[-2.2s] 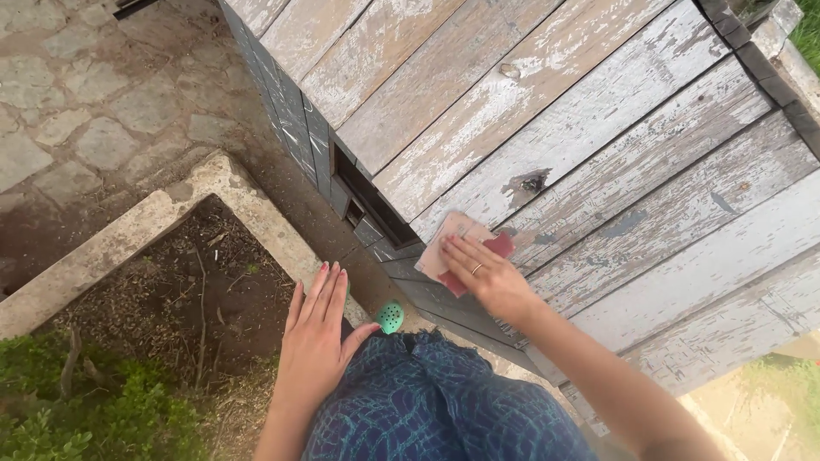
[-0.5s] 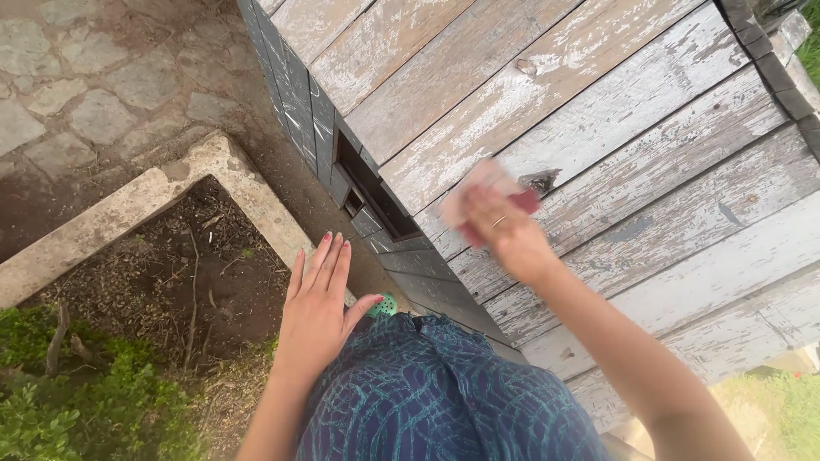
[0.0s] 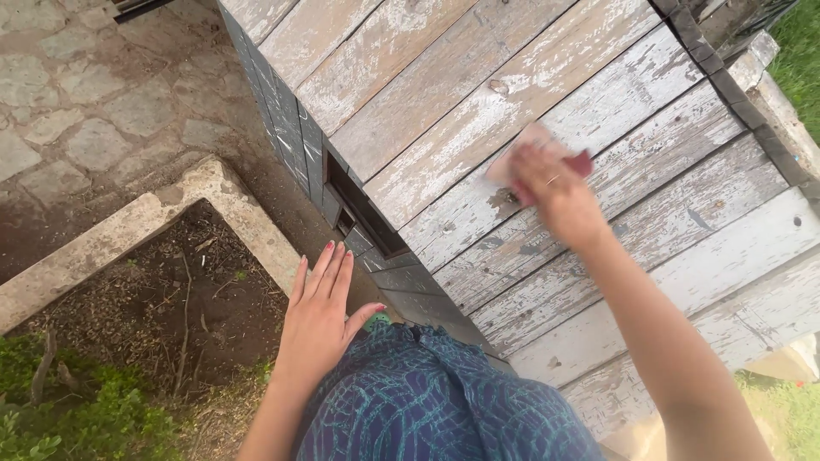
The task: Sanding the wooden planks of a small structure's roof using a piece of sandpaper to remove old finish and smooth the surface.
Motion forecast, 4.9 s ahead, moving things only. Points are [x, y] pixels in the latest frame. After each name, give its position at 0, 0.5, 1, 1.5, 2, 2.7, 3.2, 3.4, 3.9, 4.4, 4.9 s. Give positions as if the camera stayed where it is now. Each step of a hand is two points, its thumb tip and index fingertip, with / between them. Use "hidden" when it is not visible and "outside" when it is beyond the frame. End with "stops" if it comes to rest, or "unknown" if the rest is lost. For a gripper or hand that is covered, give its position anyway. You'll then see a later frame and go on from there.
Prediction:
red sandpaper sheet with tan backing: [538, 163] [625, 94] [513, 170] [655, 65] [527, 165] [550, 146] [529, 165] [529, 168] [608, 107] [584, 104] [564, 123]
left hand: [384, 310]/[351, 255] [383, 320]/[349, 267] [402, 319]/[370, 267] [401, 321]/[367, 270] [399, 320]/[367, 270] [384, 312]/[356, 263] [367, 246]/[356, 190] [345, 211]/[345, 153] [362, 157]/[386, 100] [510, 127]/[541, 76] [536, 136]/[540, 117]
right hand: [512, 188]/[507, 162] [621, 122]/[603, 77] [504, 208]/[484, 186] [625, 81]/[628, 53] [528, 191]/[499, 171] [532, 172]/[538, 129] [480, 169]/[529, 143] [481, 166]/[536, 143] [567, 78]/[622, 69] [534, 117]/[586, 85] [557, 167]/[578, 171]

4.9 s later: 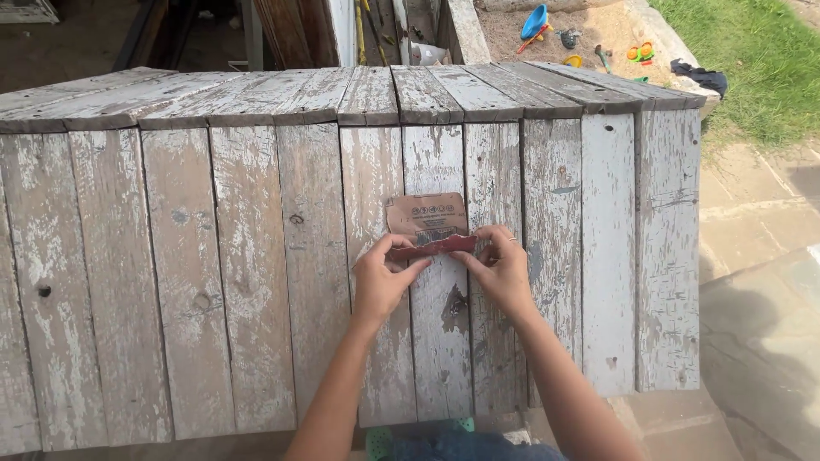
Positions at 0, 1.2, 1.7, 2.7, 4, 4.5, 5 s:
red sandpaper sheet with tan backing: [429, 229] [452, 212] [443, 219] [438, 193] [438, 187] [429, 172] [429, 168]
left hand: [425, 260]/[413, 246] [458, 241]/[443, 209] [431, 224]/[424, 227] [420, 210]/[421, 197] [434, 172]/[429, 178] [424, 158]/[419, 166] [420, 164]/[418, 163]
right hand: [459, 254]/[474, 241] [478, 216]/[469, 228] [456, 231]/[456, 227] [456, 202]/[455, 197] [459, 178]/[461, 189] [442, 169]/[443, 177] [435, 164]/[436, 171]

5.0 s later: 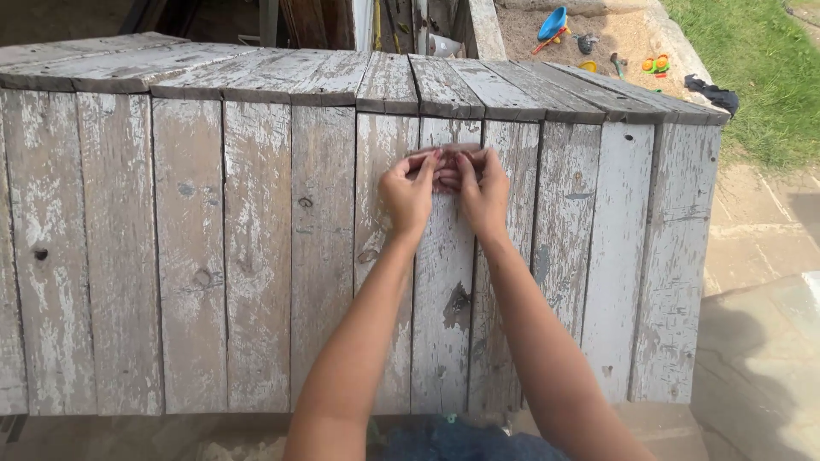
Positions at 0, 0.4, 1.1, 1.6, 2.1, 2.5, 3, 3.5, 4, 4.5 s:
red sandpaper sheet with tan backing: [445, 161] [442, 147] [443, 156] [451, 169] [451, 193] [410, 212] [449, 203] [443, 177] [463, 194] [443, 221]
left hand: [435, 157]/[433, 155] [436, 146]/[432, 146] [436, 151]/[436, 142] [441, 165]/[445, 159] [442, 190]/[446, 189] [399, 214]/[402, 252] [420, 300]/[410, 259] [341, 389]/[327, 348] [329, 387]/[308, 348] [268, 363]/[230, 338]
right hand: [452, 158]/[451, 164] [456, 143]/[457, 151] [434, 161]/[442, 152] [446, 166]/[449, 168] [454, 193]/[460, 188] [423, 209]/[456, 180] [450, 239]/[440, 196] [387, 227]/[441, 165] [423, 210]/[474, 178] [381, 265]/[439, 202]

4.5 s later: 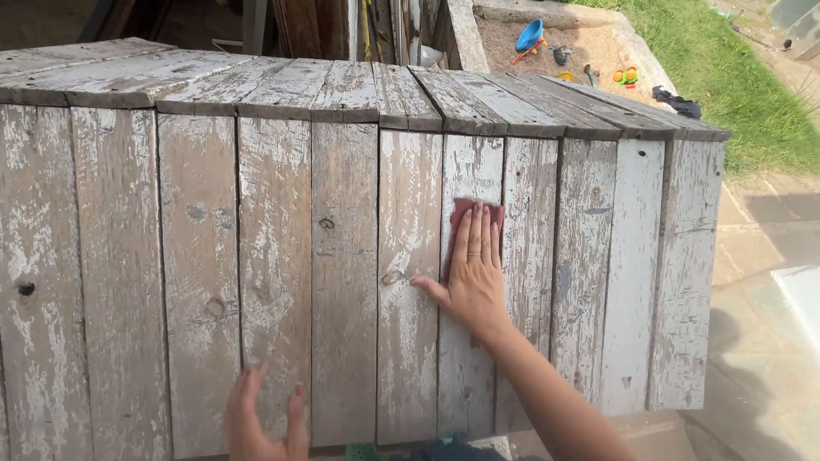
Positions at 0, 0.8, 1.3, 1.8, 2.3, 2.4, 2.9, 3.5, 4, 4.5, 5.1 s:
red sandpaper sheet with tan backing: [475, 234] [477, 187] [471, 238] [480, 207] [489, 248] [474, 239] [459, 241] [462, 243] [478, 248] [495, 171] [484, 205]
left hand: [301, 391]/[259, 366] [237, 235]/[147, 210] [230, 238]/[142, 211] [226, 234]/[141, 210] [228, 236]/[144, 212] [228, 234]/[144, 211] [225, 233]/[152, 213] [226, 233]/[157, 211] [225, 230]/[155, 211] [211, 230]/[162, 213] [216, 232]/[164, 214]
right hand: [412, 281]/[469, 215] [413, 215]/[474, 155] [407, 302]/[447, 217] [414, 236]/[463, 177] [492, 220]/[487, 205] [475, 212]/[475, 205] [423, 254]/[470, 218] [400, 245]/[464, 198] [437, 275]/[452, 242] [459, 192]/[476, 156] [436, 223]/[465, 180]

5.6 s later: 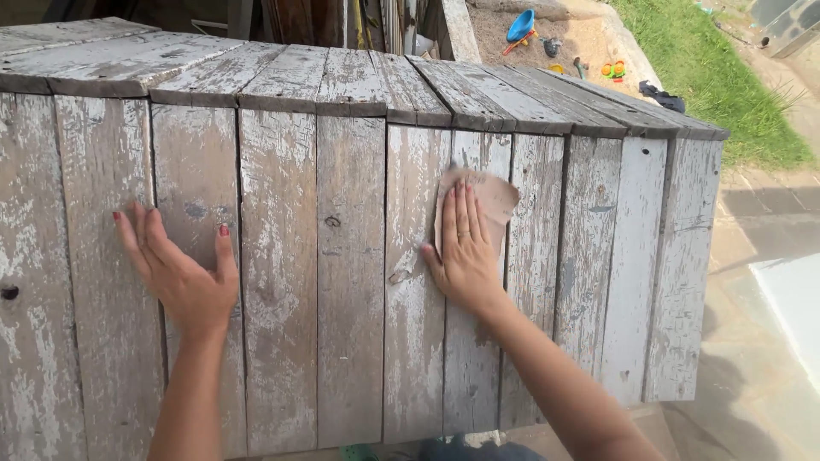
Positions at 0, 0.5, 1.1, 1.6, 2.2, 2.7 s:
red sandpaper sheet with tan backing: [475, 215] [479, 208] [481, 216] [481, 255] [485, 161] [489, 174]
left hand: [223, 233]/[157, 208] [232, 232]/[169, 206] [243, 234]/[173, 212] [233, 234]/[160, 206] stops
right hand: [422, 244]/[451, 193] [422, 231]/[463, 182] [429, 242]/[457, 195] [438, 293]/[453, 242] [435, 202]/[456, 152] [440, 219]/[460, 170]

